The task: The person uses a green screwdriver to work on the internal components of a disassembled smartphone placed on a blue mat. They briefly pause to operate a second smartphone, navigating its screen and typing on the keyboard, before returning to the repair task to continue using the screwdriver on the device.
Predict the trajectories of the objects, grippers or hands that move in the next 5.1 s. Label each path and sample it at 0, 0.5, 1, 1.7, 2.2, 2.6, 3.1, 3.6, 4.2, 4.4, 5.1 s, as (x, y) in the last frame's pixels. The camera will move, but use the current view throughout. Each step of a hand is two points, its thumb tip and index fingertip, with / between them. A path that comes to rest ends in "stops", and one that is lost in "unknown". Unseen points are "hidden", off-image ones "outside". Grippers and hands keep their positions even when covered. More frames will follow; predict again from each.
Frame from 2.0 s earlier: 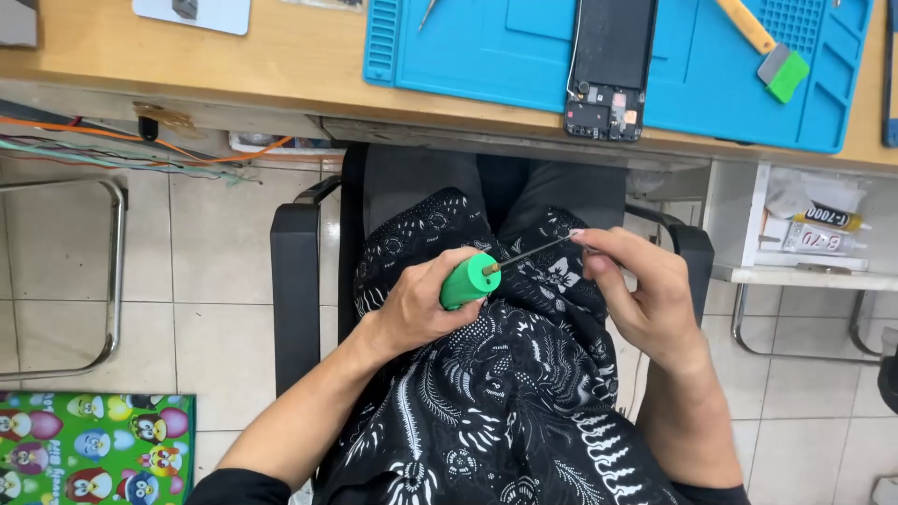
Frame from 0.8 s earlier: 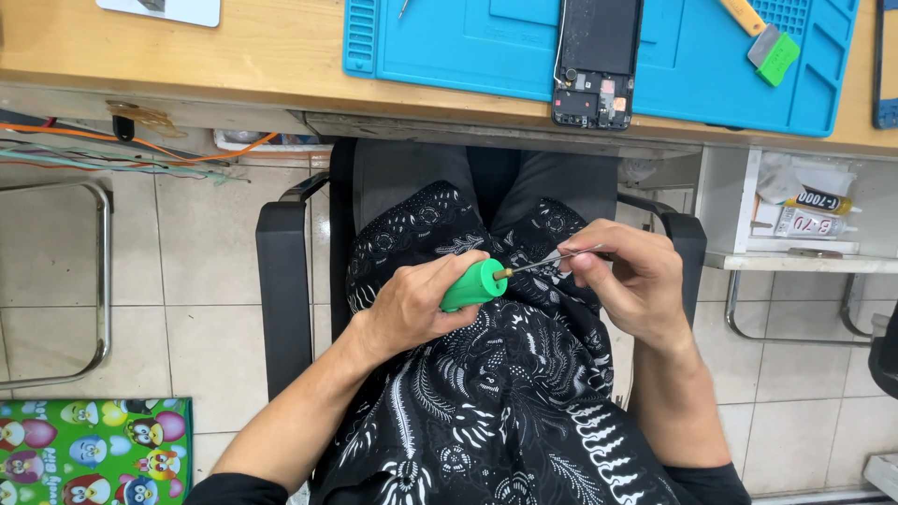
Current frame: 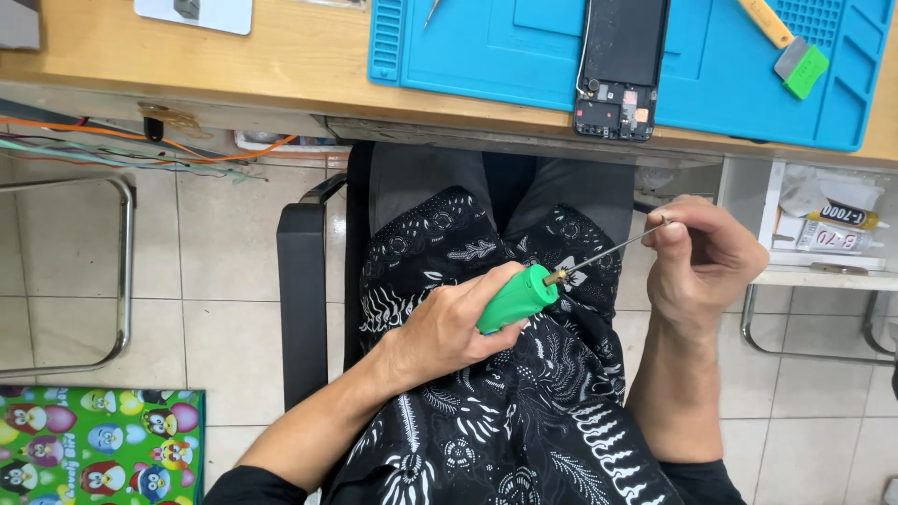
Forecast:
green-handled screwdriver tool: (516, 297) (514, 321) (537, 326) (493, 349) (564, 385) (382, 185) (402, 12) outside outside stops
metal tweezers: hidden hidden hidden hidden hidden (788, 269) (642, 258) (628, 230) (554, 243) (535, 247) (483, 256)
left hand: (522, 327)/(522, 271) (516, 347)/(523, 295) (549, 361)/(547, 302) (520, 387)/(524, 333) (588, 434)/(597, 354) (445, 226)/(415, 164) (456, 42)/outside unknown
right hand: (667, 223)/(655, 220) (664, 258)/(654, 253) (727, 243)/(707, 230) (668, 303)/(640, 298) (875, 322)/(822, 316) outside (678, 237)/(669, 226) (632, 236)/(645, 226) (540, 276)/(540, 216) (517, 284)/(501, 259) (484, 258)/(471, 253)

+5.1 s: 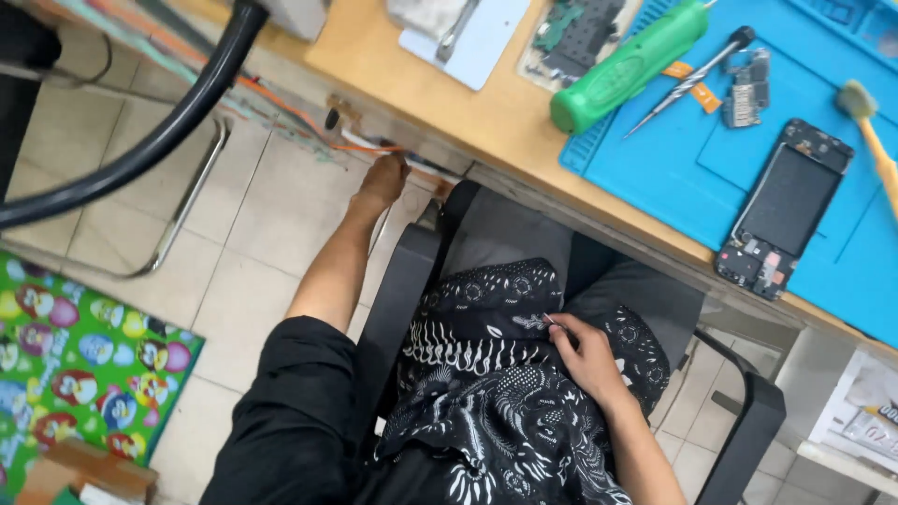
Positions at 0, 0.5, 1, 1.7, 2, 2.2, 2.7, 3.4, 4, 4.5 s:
green-handled screwdriver tool: (630, 66) (630, 66) (663, 37) outside (865, 310) (868, 306) (861, 306) (871, 301) (865, 304) (872, 294)
metal tweezers: (549, 323) (702, 252) outside outside outside outside outside hidden hidden hidden
left hand: (407, 172)/(403, 173) (412, 179)/(409, 196) (640, 91)/(668, 4) (823, 313)/(845, 250) (759, 276)/(795, 191) (763, 275)/(793, 186) (762, 275)/(791, 180) stops
right hand: (555, 327)/(543, 317) (892, 272)/(889, 267) outside outside (828, 322)/(863, 284) (833, 317)/(862, 286) (829, 319)/(859, 284) (834, 314)/(878, 289) (830, 315)/(876, 293) (836, 308)/(881, 286)

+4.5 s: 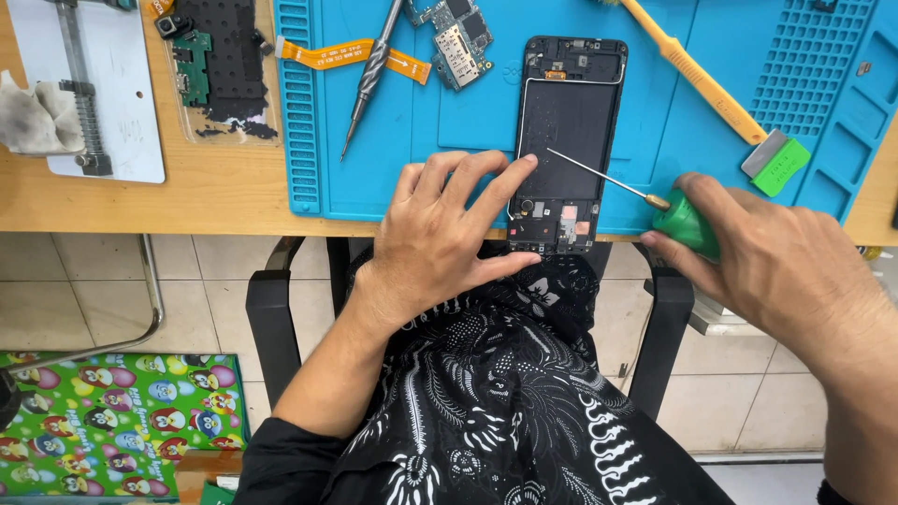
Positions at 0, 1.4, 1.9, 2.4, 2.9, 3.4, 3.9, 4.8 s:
green-handled screwdriver tool: (688, 223) (687, 210) (690, 202) (687, 192) (674, 214) (663, 237) stops
left hand: (546, 260)/(526, 159) (545, 262)/(528, 159) (544, 261)/(527, 158) (544, 258)/(527, 160) (549, 263)/(504, 141) (547, 263)/(510, 141) stops
right hand: (650, 252)/(697, 210) (652, 238)/(707, 207) (653, 230)/(708, 199) (650, 220)/(703, 182) (639, 243)/(694, 211) (630, 266)/(679, 222) (634, 259)/(682, 219) (637, 262)/(684, 220)

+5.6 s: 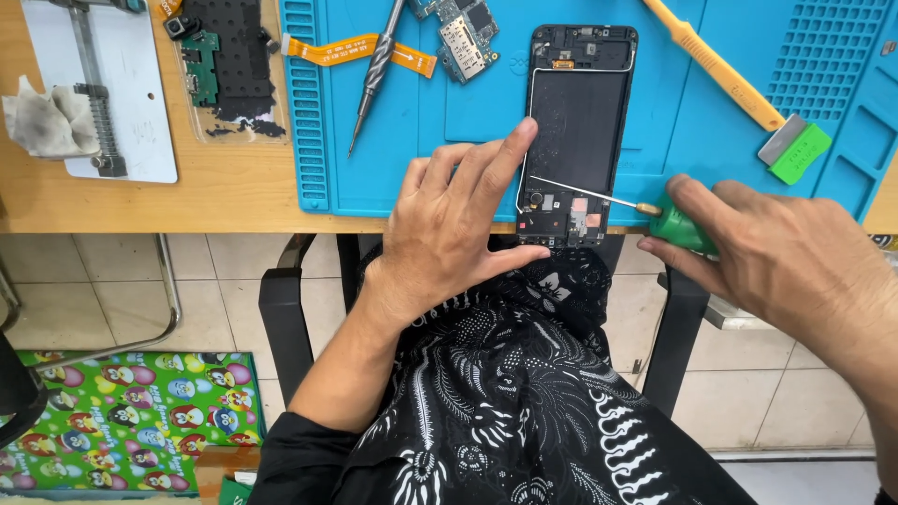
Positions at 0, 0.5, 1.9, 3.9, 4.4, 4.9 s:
green-handled screwdriver tool: (681, 226) (695, 213) (706, 228) hidden hidden hidden
smartphone in black case: hidden hidden hidden outside outside (698, 431)
right hand: (648, 253)/(699, 209) (659, 244)/(705, 196) (671, 257)/(713, 204) outside outside (756, 430)/(832, 401)

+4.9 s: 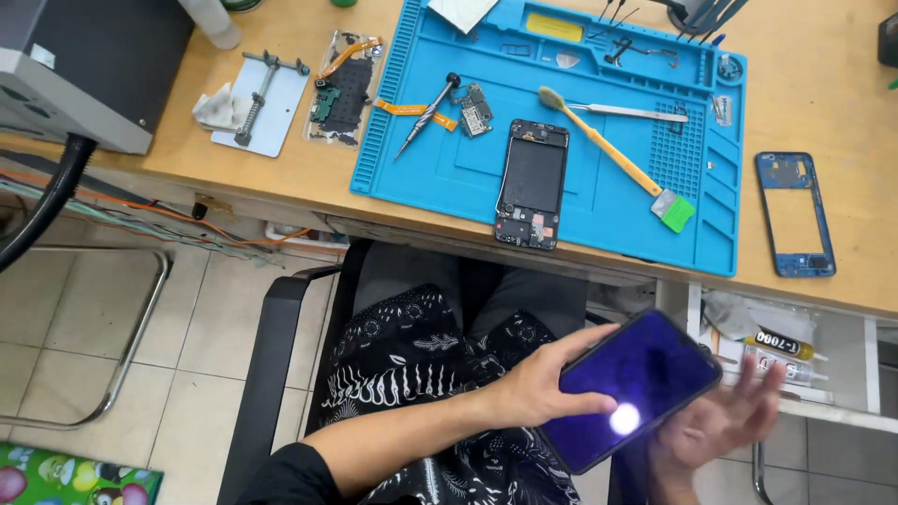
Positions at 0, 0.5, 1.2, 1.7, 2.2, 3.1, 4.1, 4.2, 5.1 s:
smartphone in black case: (629, 390) (690, 323) (694, 330) (715, 339) (720, 341) (709, 335) (698, 332) stops
left hand: (612, 405)/(620, 326) (670, 356)/(670, 272) (640, 433)/(649, 391) (661, 399)/(689, 339) (681, 402)/(679, 356) (656, 390)/(679, 323) (654, 395)/(675, 325) (666, 385)/(688, 313) (704, 345)/(719, 267)
right hand: (680, 402)/(728, 367) (715, 347)/(676, 312) (752, 368)/(693, 310) (776, 385)/(720, 317) (780, 377)/(723, 323) (746, 362)/(712, 316) (688, 394)/(701, 322) (686, 399)/(699, 327) (657, 381)/(691, 328)

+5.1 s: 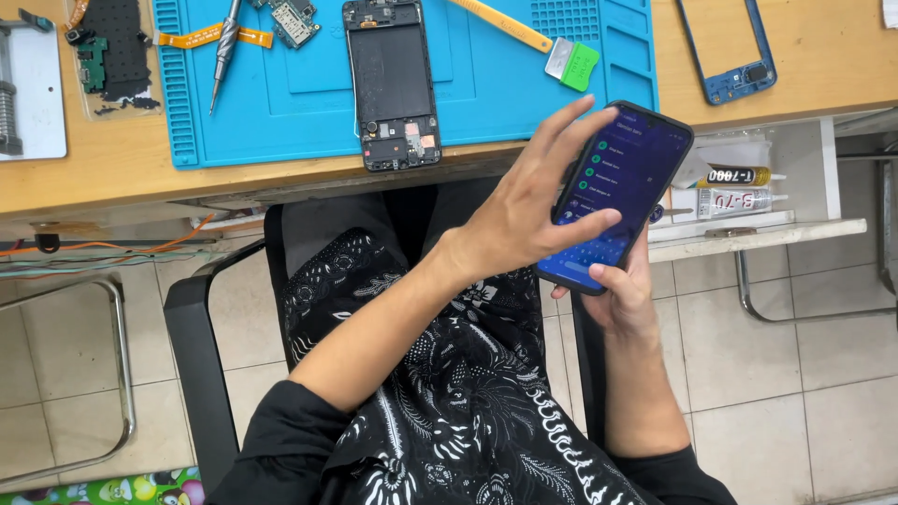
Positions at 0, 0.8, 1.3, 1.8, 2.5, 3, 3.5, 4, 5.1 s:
left hand: (617, 218)/(613, 118) (602, 249)/(598, 150) (604, 246)/(590, 135) (567, 240)/(580, 158) (561, 232)/(578, 158) (563, 240)/(577, 160) (569, 237)/(572, 158) (560, 243)/(572, 160) (551, 264)/(569, 160)
right hand: (590, 265)/(621, 193) (591, 263)/(621, 193) (603, 262)/(626, 190) (627, 242)/(633, 188) (605, 261)/(631, 191) (594, 251)/(627, 193) (580, 258)/(620, 195) (583, 260)/(624, 194) (622, 258)/(620, 188)

